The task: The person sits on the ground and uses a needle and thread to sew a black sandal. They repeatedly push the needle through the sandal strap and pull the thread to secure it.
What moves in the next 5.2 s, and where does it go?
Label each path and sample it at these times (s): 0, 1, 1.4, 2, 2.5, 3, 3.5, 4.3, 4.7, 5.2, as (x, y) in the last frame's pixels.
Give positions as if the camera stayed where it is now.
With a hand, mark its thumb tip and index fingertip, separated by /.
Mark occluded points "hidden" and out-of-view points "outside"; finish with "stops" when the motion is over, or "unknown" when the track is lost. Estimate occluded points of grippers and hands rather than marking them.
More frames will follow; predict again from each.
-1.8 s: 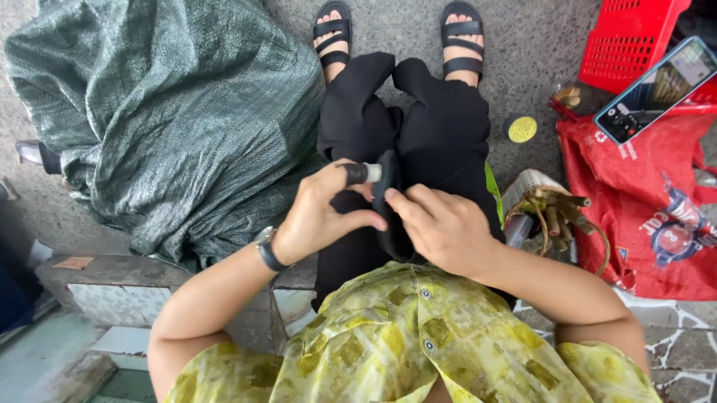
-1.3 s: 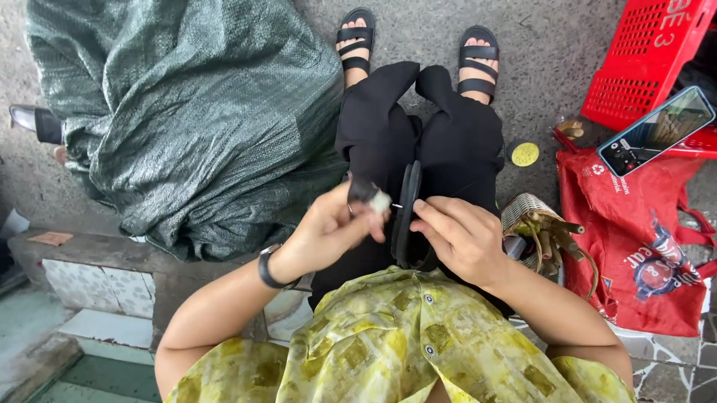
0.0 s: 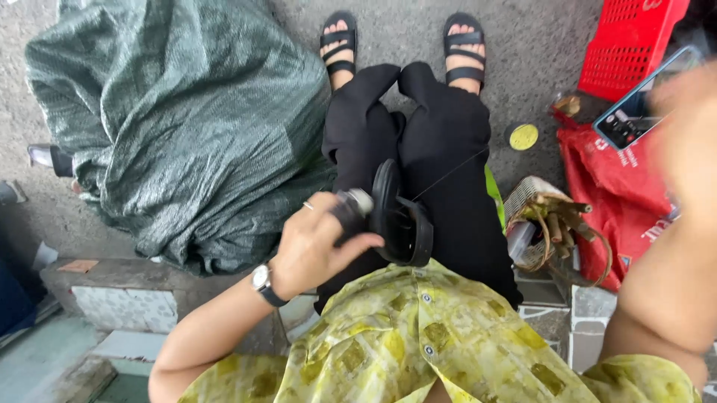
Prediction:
black sandal: (399, 214) (397, 210) (394, 211) (392, 217) (396, 214) (395, 218) (395, 218) (395, 218) (393, 229) (398, 223)
wooden-handled sewing awl with thread: hidden (414, 208) (413, 206) (404, 206) (406, 203) (427, 215) (427, 215) (413, 213) (412, 201) (410, 209)
left hand: (379, 243)/(361, 197) (366, 211)/(352, 162) (387, 227)/(377, 187) (361, 223)/(369, 204) (377, 227)/(368, 235) (394, 304)/(358, 218) (405, 349)/(415, 317) (349, 229)/(338, 211) (325, 224)/(352, 205) (361, 233)/(366, 184)
right hand: (677, 98)/(666, 89) (423, 205)/(394, 193) (417, 212)/(389, 189) (396, 213)/(387, 198) (398, 210)/(390, 189) (423, 328)/(421, 269) (404, 370)/(404, 350) (411, 248)/(406, 225) (396, 222)/(387, 197) (406, 222)/(390, 202)

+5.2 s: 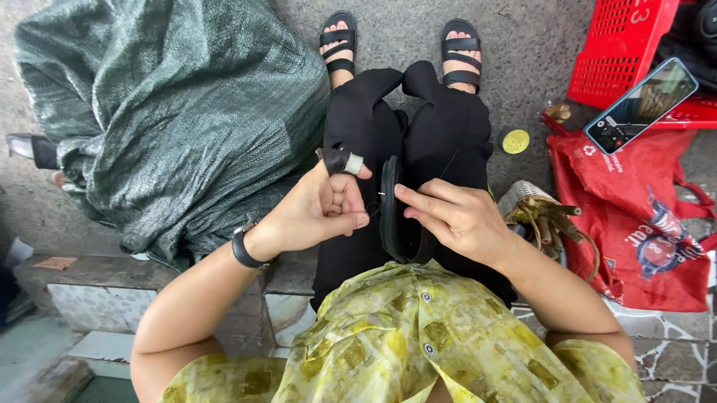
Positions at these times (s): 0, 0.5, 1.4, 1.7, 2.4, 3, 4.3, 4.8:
black sandal: (401, 210) (401, 212) (400, 210) (400, 209) (407, 201) (401, 206) (335, 264) (353, 273)
wooden-handled sewing awl with thread: (410, 200) (408, 200) (575, 161) (525, 132) (421, 203) (416, 198) (377, 252) (396, 264)
left hand: (364, 220)/(370, 171) (371, 218)/(378, 187) (393, 223)/(380, 223) (390, 229)/(359, 184) (319, 72)/(346, 132) (386, 217)/(382, 157) (300, 317)/(293, 302) (333, 303)/(328, 289)
right hand: (410, 209)/(396, 188) (418, 210)/(396, 191) (629, 141)/(612, 152) (526, 157)/(521, 143) (415, 195)/(402, 188) (432, 199)/(397, 177) (344, 277)/(324, 269) (356, 300)/(341, 289)

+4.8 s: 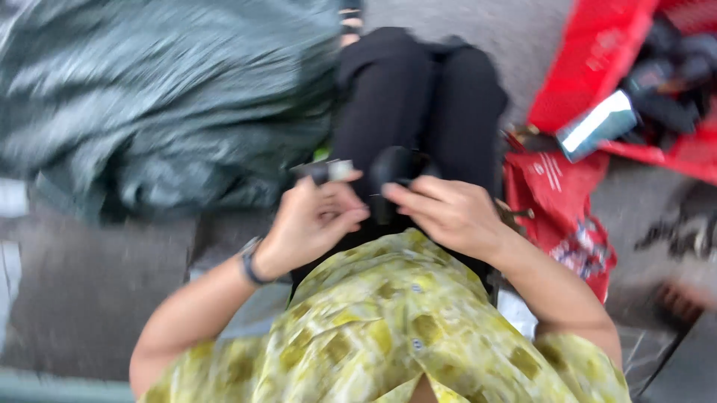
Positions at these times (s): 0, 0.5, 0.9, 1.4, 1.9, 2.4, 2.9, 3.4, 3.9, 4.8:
black sandal: (394, 181) (410, 181) (419, 188) (425, 187) (425, 187) (425, 187) (415, 182) (420, 178) (445, 154) (432, 177)
wooden-handled sewing awl with thread: (419, 198) (459, 218) (459, 208) (467, 214) (476, 220) (492, 185) (437, 197) (441, 194) (440, 198) (438, 204)
left hand: (363, 216)/(361, 197) (391, 228)/(384, 236) (408, 220)/(401, 229) (400, 235)/(383, 185) (392, 197)/(405, 225) (368, 197)/(361, 161) (405, 213)/(412, 161) (411, 208)/(410, 164) (432, 201)/(428, 148) (398, 217)/(396, 186)
right hand: (406, 202)/(392, 185) (453, 236)/(427, 221) (448, 215)/(433, 204) (614, 173)/(614, 164) (452, 223)/(446, 215) (493, 195)/(478, 170) (442, 205)/(421, 182) (450, 202)/(418, 180) (429, 189)/(428, 164) (434, 207)/(431, 193)

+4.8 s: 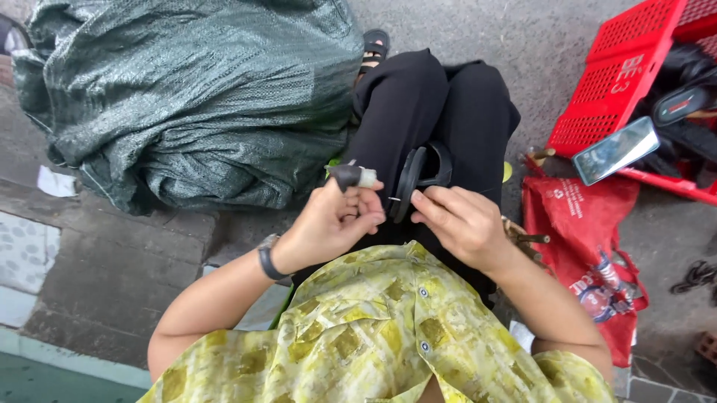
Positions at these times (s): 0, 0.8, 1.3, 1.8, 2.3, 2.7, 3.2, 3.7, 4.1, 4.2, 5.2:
black sandal: (419, 181) (417, 184) (419, 182) (424, 175) (420, 173) (426, 183) (423, 193) (400, 190) (408, 175) (411, 174) hidden
wooden-handled sewing awl with thread: (419, 205) (437, 240) (441, 222) (446, 204) (435, 194) (446, 210) (436, 207) (426, 205) (419, 203) (423, 201) (424, 195)
left hand: (381, 216)/(379, 185) (399, 220)/(388, 229) (396, 212)/(362, 219) (347, 154)/(356, 144) (403, 205)/(402, 160) (411, 223)/(410, 178) (294, 133)/(292, 145) (272, 165)/(284, 186) (306, 192)/(305, 196) (303, 188)/(303, 190) (241, 177)/(232, 174)
right hand: (416, 209)/(411, 193) (463, 211)/(458, 192) (424, 236)/(422, 184) (437, 208)/(429, 180) (440, 202)/(413, 181) (449, 215)/(425, 199) (447, 219)/(431, 201) (413, 215)/(404, 188) (417, 207)/(402, 178) (422, 205)/(408, 175) (415, 203)/(406, 168)

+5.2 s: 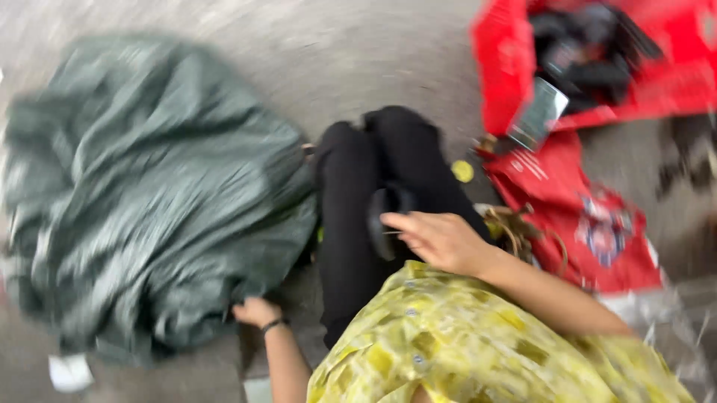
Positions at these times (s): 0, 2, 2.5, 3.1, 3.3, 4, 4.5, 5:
black sandal: hidden (459, 219) (445, 219) (406, 227) (414, 223) (406, 214) (400, 217) (383, 220)
wooden-handled sewing awl with thread: (408, 232) (463, 239) (453, 236) (446, 244) (424, 244) (396, 246) (391, 244) (390, 238)
right hand: (405, 241)/(383, 218) (457, 242)/(452, 224) (448, 246)/(445, 220) (448, 254)/(443, 239) (429, 252)/(419, 237) (404, 247)/(389, 239) (398, 249)/(381, 237) (396, 248)/(376, 232)

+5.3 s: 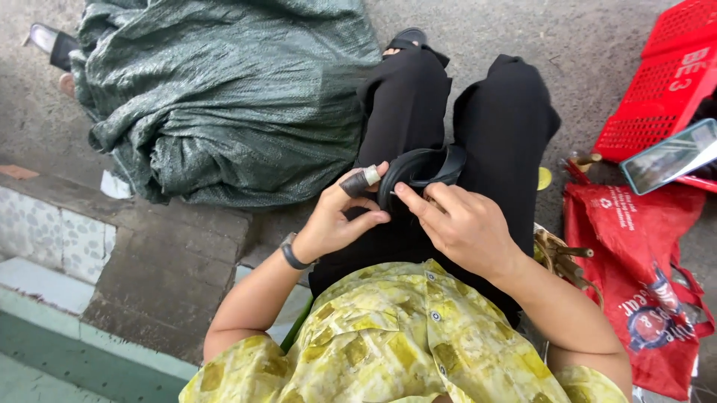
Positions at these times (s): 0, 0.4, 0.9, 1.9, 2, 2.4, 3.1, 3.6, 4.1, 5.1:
black sandal: (417, 177) (420, 181) (424, 181) (419, 179) (416, 181) (407, 178) (401, 194) (400, 190) (411, 191) (399, 194)
wooden-handled sewing awl with thread: (417, 199) (423, 213) (459, 227) (416, 206) (414, 207) (411, 212) (407, 219) (410, 217) (427, 226) (411, 217)
left hand: (392, 215)/(384, 166) (397, 210)/(388, 168) (395, 211)/(387, 165) (392, 215)/(390, 172) (393, 218)/(391, 173) (390, 221)/(385, 173) (401, 237)/(389, 191) (393, 223)/(383, 182) (400, 233)/(398, 195) (371, 216)/(370, 200)
right hand: (419, 209)/(396, 184) (441, 223)/(404, 190) (479, 228)/(466, 212) (425, 214)/(395, 190) (424, 213)/(389, 190) (411, 208)/(385, 188) (407, 233)/(395, 211) (413, 225)/(385, 203) (442, 236)/(401, 211) (407, 224)/(402, 210)

